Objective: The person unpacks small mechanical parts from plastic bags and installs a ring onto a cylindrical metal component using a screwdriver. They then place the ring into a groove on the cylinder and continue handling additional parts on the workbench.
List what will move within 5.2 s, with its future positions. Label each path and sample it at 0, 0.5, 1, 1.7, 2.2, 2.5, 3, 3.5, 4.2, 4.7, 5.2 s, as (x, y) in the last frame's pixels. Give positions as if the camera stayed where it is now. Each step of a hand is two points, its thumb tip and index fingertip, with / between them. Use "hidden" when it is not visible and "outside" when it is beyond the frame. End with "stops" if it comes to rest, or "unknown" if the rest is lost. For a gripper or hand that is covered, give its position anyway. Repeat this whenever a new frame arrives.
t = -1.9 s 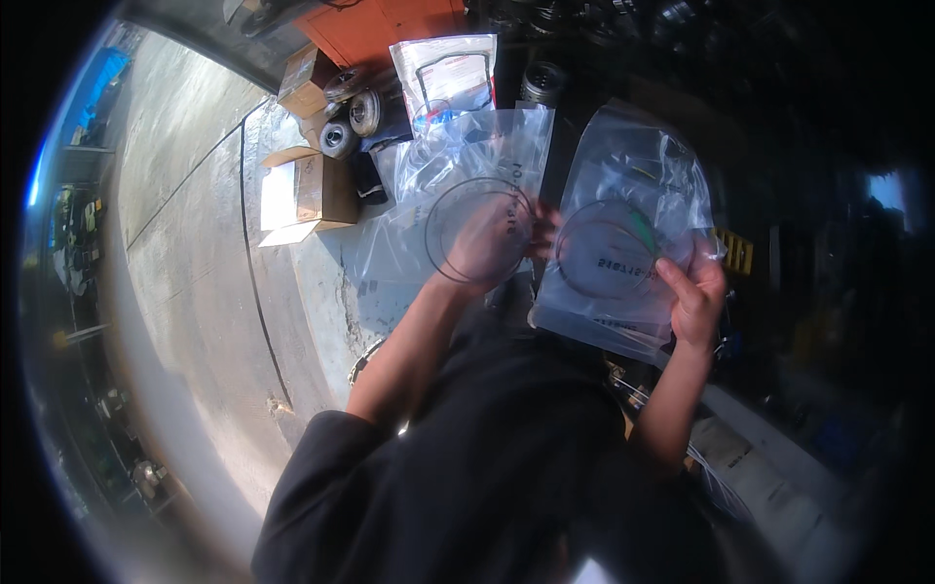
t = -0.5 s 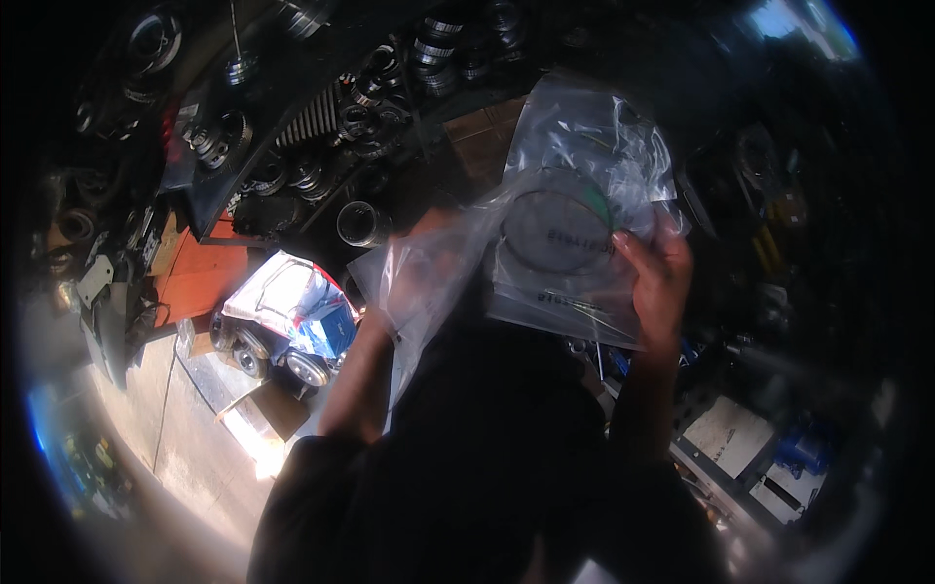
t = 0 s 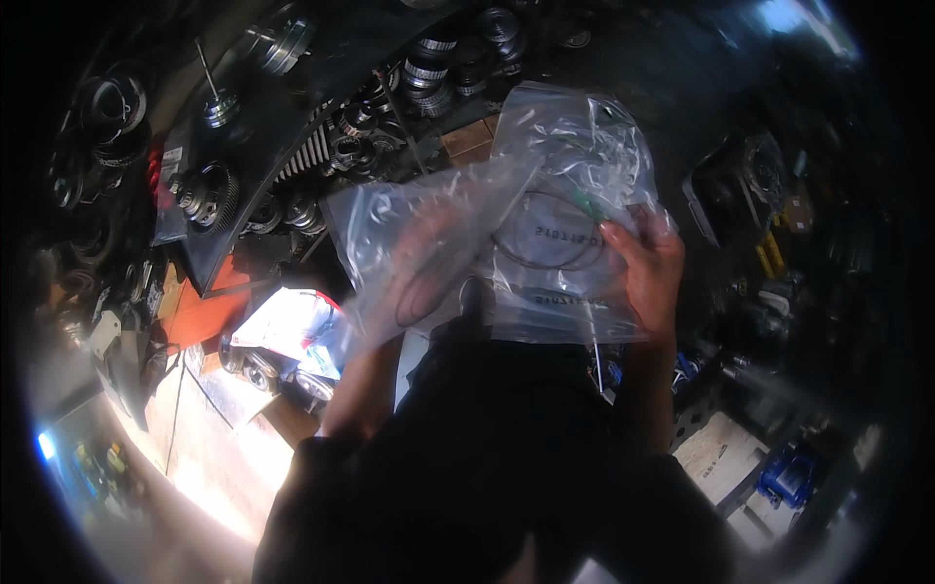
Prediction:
clear plastic bags with black rings: (416, 245) (427, 164) (382, 126) (337, 200) (328, 228) (338, 235) (330, 211) (327, 204) (334, 225) (334, 223) (331, 208)
clear plastic bags with rings and green strip: (570, 216) (564, 127) (619, 110) (597, 132) (494, 210) (477, 197) (486, 122) (501, 115) (501, 152) (489, 127) (498, 153)
left hand: (459, 249)/(467, 229) (499, 151)/(503, 152) (442, 99)/(443, 106) (309, 205)/(332, 198) (350, 212)/(388, 209) (364, 195)/(399, 178) (418, 181)/(411, 164) (385, 177)/(417, 191) (415, 189)/(419, 191) (399, 196)/(391, 170) (406, 171)/(405, 168)
right hand: (607, 228)/(615, 205) (646, 117)/(633, 109) (660, 79)/(647, 70) (645, 88)/(633, 65) (518, 135)/(497, 135) (516, 118)/(495, 126) (548, 105)/(537, 106) (582, 103)/(568, 98) (570, 112)/(557, 103) (559, 111)/(546, 99) (557, 109)/(544, 99)

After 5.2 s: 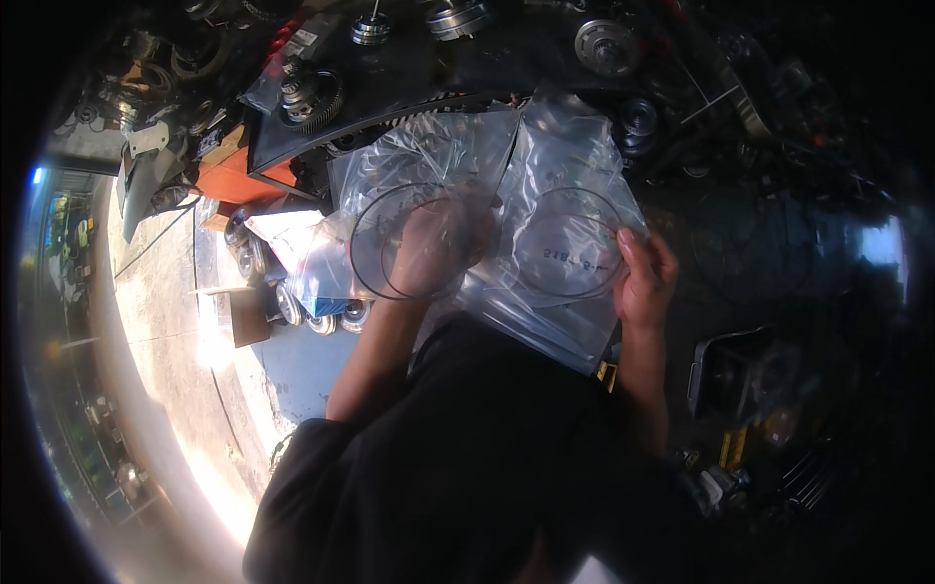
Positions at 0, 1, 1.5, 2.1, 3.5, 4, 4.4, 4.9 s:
clear plastic bags with black rings: (416, 204) (440, 188) (405, 165) (445, 180) (451, 165) (453, 159) (450, 159) (445, 160)
clear plastic bags with rings and green strip: (562, 241) (570, 248) (568, 248) (570, 243) (581, 228) (553, 230) stops
left hand: (488, 216)/(489, 210) (406, 177)/(392, 199) (412, 181)/(412, 185) (424, 186)/(437, 188) (461, 194)/(446, 180) (494, 219)/(470, 176) stops
right hand: (627, 237)/(624, 221) (634, 242)/(633, 231) (630, 244)/(626, 231) (635, 241)/(629, 229) (645, 247)/(655, 226) (627, 241)/(642, 217) (625, 242)/(636, 211) (624, 238)/(632, 215)

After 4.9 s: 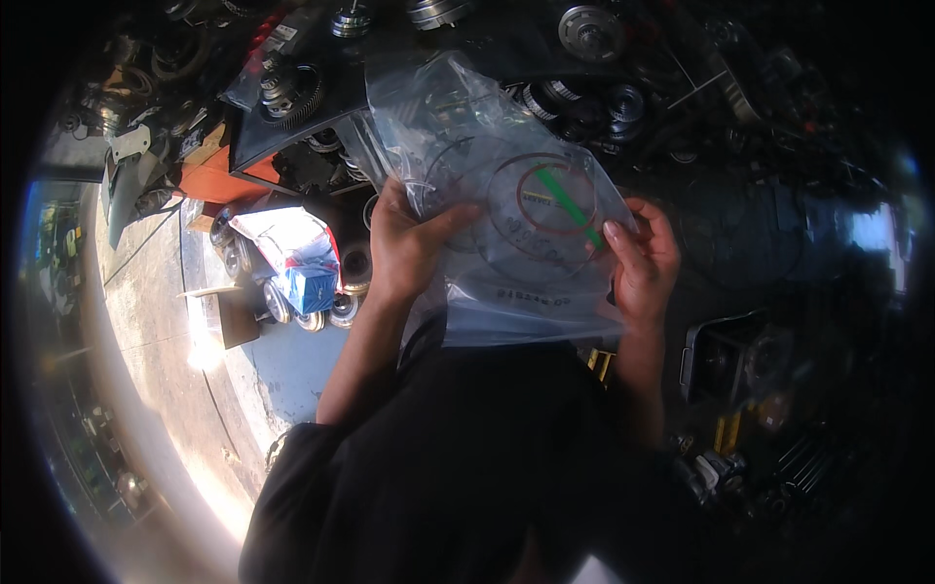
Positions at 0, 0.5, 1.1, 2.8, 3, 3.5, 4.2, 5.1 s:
clear plastic bags with black rings: (421, 146) (424, 142) (427, 138) (806, 288) (818, 263) (861, 216) (878, 208) (870, 135)
clear plastic bags with rings and green strip: (533, 222) (533, 227) (538, 221) (815, 336) (830, 326) (863, 274) (882, 229) (876, 137)
right hand: (613, 224)/(621, 199) (625, 222)/(617, 215) (609, 232)/(606, 221) (821, 356)/(820, 347) (838, 330)/(835, 322) (867, 275)/(866, 273) (883, 235)/(882, 235) (877, 144)/(876, 143)

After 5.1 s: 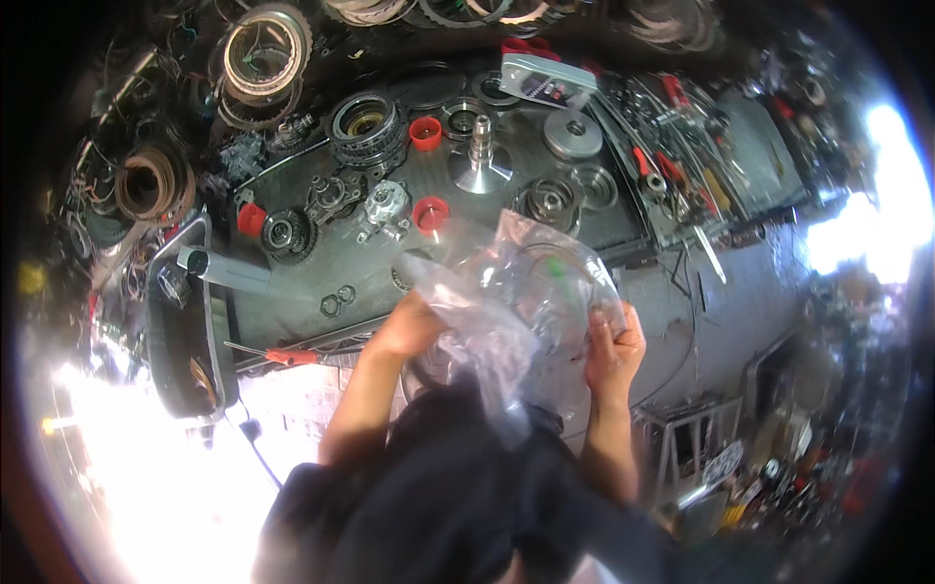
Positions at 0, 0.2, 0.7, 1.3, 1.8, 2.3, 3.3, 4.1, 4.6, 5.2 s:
clear plastic bags with black rings: (475, 321) (448, 321) (511, 241) (559, 91) (475, 104) (455, 85) stops
clear plastic bags with rings and green strip: (562, 292) (528, 265) (525, 213) (565, 83) (477, 95) (459, 86) stops
left hand: (472, 311)/(481, 279) (471, 264)/(470, 235) (550, 191)/(539, 179) (507, 238)/(493, 224) (447, 354)/(452, 357) (459, 302)/(439, 288) (370, 424)/(372, 400) (634, 302)/(632, 288) (674, 315)/(669, 315) (591, 448)/(585, 445)
right hand: (597, 311)/(599, 302) (597, 234)/(589, 222) (648, 214)/(611, 149) (608, 89)/(606, 79) (501, 94)/(508, 89) (534, 80)/(549, 59) (410, 486)/(359, 464) (680, 268)/(676, 267) (724, 316)/(720, 310) (754, 340)/(750, 339)

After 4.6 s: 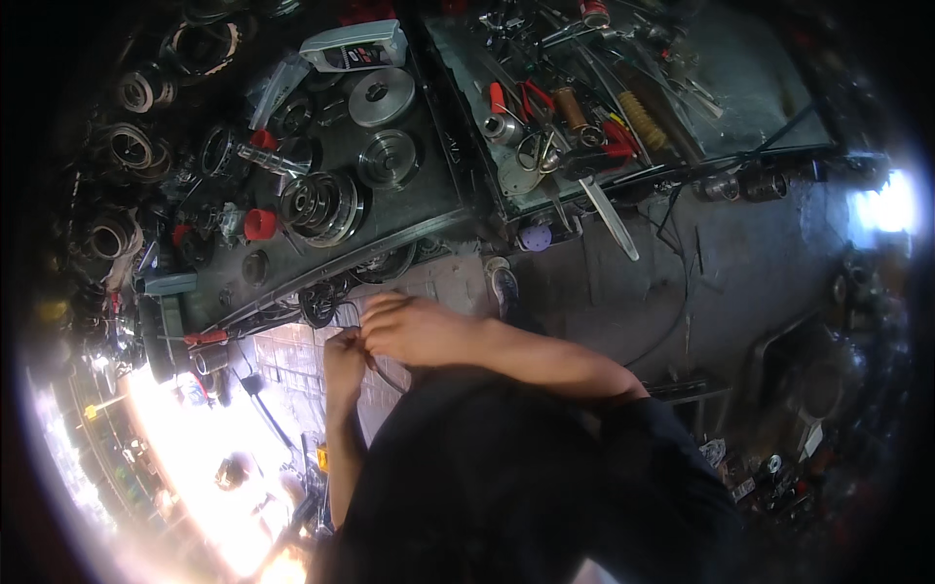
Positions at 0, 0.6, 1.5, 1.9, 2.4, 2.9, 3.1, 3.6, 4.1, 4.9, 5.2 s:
thin flat metal blade: hidden hidden hidden hidden (868, 143) (862, 127) (876, 137) (904, 244) (873, 344) (770, 491) (652, 557)
left hand: (366, 333)/(371, 330) (419, 435)/(415, 430) (703, 292)/(700, 287) (728, 255)/(725, 261) (811, 193)/(807, 190) (820, 308)/(818, 309) (844, 258)/(840, 258) (909, 246)/(909, 241) (874, 353)/(872, 357) (760, 511)/(764, 503) (642, 549)/(650, 541)
right hand: (387, 356)/(369, 347) (558, 382)/(553, 377) (841, 335)/(842, 326) (861, 269)/(859, 267) (870, 144)/(871, 147) (866, 126)/(863, 124) (877, 141)/(876, 141) (903, 248)/(903, 246) (876, 341)/(876, 338) (778, 490)/(774, 496) (648, 564)/(645, 562)

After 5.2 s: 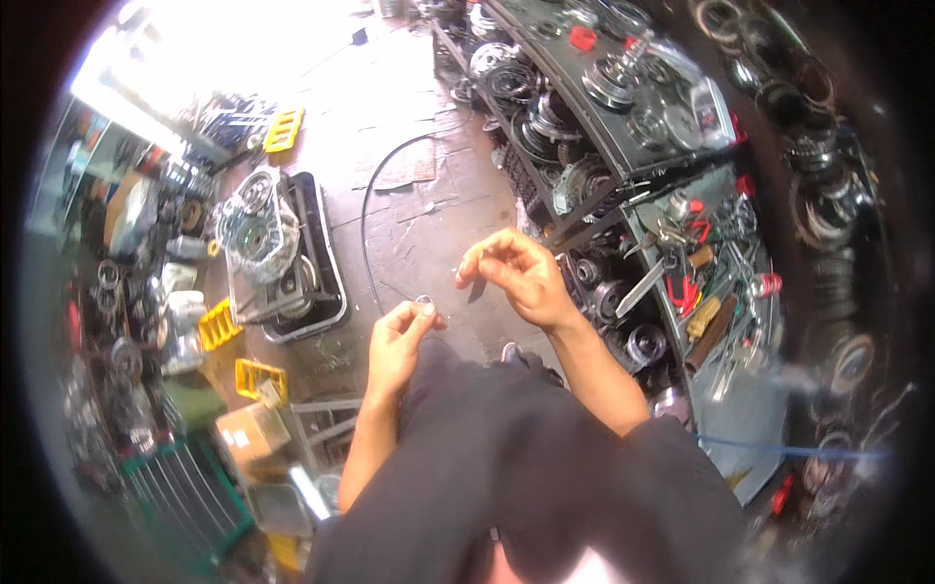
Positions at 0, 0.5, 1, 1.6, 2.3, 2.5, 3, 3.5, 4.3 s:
thin flat metal blade: (478, 286) (390, 59) outside (638, 28) (670, 87) (681, 77) (653, 22) outside outside
round steel piston with centre hole: (650, 123) (650, 123) (650, 123) (650, 123) (650, 123) (658, 125) (614, 67) (560, 18) outside
left hand: (429, 310)/(438, 324) (389, 113)/(382, 109) (471, 2)/outside outside outside (589, 4)/(593, 8) outside outside outside
right hand: (483, 271)/(481, 267) (403, 43)/(393, 48) outside (632, 25)/(633, 30) (663, 84)/(668, 90) (672, 73)/(680, 83) (637, 14)/(644, 16) outside outside

